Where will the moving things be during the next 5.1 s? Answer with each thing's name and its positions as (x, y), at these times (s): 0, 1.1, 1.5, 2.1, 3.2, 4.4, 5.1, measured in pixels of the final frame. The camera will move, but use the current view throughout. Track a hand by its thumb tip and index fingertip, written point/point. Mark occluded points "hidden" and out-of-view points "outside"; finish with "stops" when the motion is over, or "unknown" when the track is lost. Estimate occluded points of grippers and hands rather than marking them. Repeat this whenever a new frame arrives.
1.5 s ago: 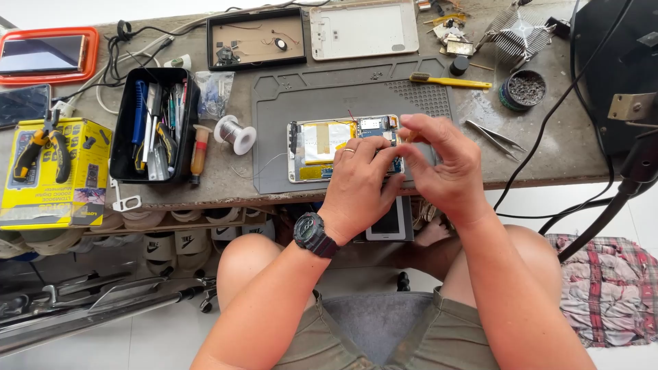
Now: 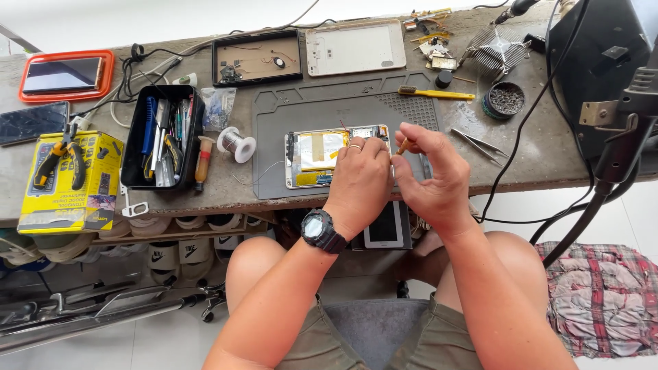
gold precision screwdriver: (404, 146) (436, 138) (438, 152) (428, 158) hidden hidden hidden
left hand: (386, 164)/(383, 164) (374, 119)/(363, 122) (372, 81)/(364, 84) (333, 109)/(336, 110) (321, 188)/(316, 180) stops
right hand: (396, 152)/(405, 126) (440, 151)/(435, 146) (433, 142)/(430, 139) (405, 149)/(405, 146) (404, 150)/(400, 145) (414, 146)/(409, 143) (406, 125)/(395, 125)

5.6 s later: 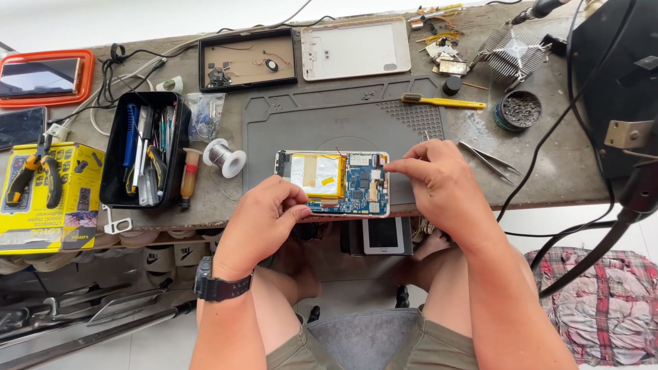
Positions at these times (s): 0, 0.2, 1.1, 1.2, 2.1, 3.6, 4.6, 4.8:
left hand: (305, 207)/(304, 203) (306, 210)/(305, 205) (307, 211)/(304, 205) (306, 210)/(304, 206) (307, 210)/(305, 206) (367, 191)/(369, 177) (368, 217)/(369, 197) (367, 221)/(368, 197)
right hand: (415, 164)/(391, 169) (385, 164)/(372, 151) (404, 160)/(395, 164) (404, 162)/(395, 165) (405, 164)/(393, 174) (404, 160)/(394, 163) (404, 164)/(383, 171) (406, 165)/(384, 172)

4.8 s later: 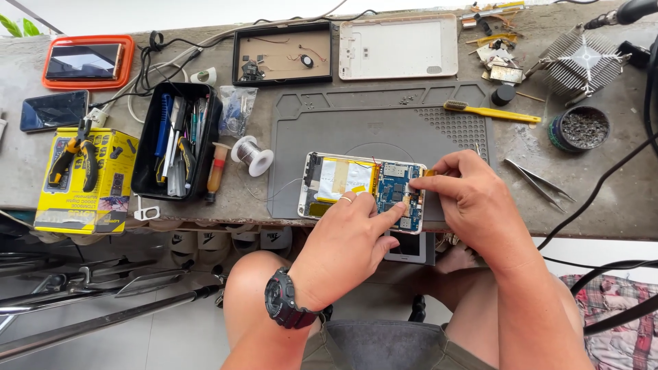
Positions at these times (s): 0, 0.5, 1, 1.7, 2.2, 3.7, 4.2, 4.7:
left hand: (394, 237)/(398, 209) (394, 243)/(400, 206) (395, 242)/(402, 205) (390, 237)/(397, 211) (346, 186)/(355, 185) (357, 187)/(358, 184) stops
right hand: (442, 179)/(417, 184) (443, 187)/(417, 187) (448, 182)/(430, 179) (437, 165)/(423, 172) (434, 158)/(425, 164) stops

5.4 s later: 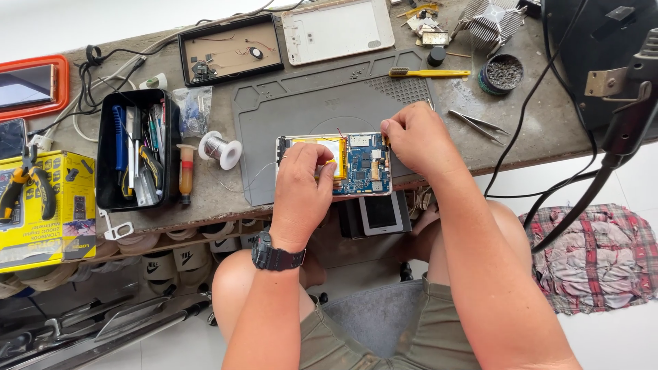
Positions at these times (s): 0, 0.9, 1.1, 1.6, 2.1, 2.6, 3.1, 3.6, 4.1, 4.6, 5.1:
opened tablet with exposed battery and blue circuit board: (333, 164) (329, 167) (322, 180) (326, 155) (322, 103) (319, 105) (319, 111) (320, 118) stops
left hand: (331, 161)/(330, 159) (350, 208)/(352, 204) (350, 208)/(340, 199) (312, 189)/(316, 168) (302, 143)/(308, 122) (300, 147)/(305, 125) (300, 148)/(306, 129) (300, 155)/(307, 137) (300, 156)/(305, 139) (301, 160)/(305, 139) (300, 167)/(305, 140)
right hand: (390, 126)/(386, 135) (389, 187)/(396, 171) (371, 214)/(374, 194) (423, 190)/(397, 195) (366, 129)/(354, 114) (352, 158)/(341, 124) (349, 174)/(339, 124) (351, 177)/(340, 131) stops

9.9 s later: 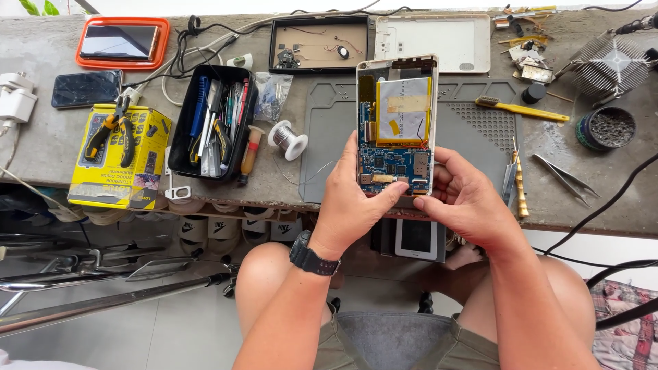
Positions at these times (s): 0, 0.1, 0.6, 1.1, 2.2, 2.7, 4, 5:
left hand: (403, 183)/(358, 130) (399, 179)/(360, 129) (378, 174)/(362, 129) (372, 175)/(359, 129) stops

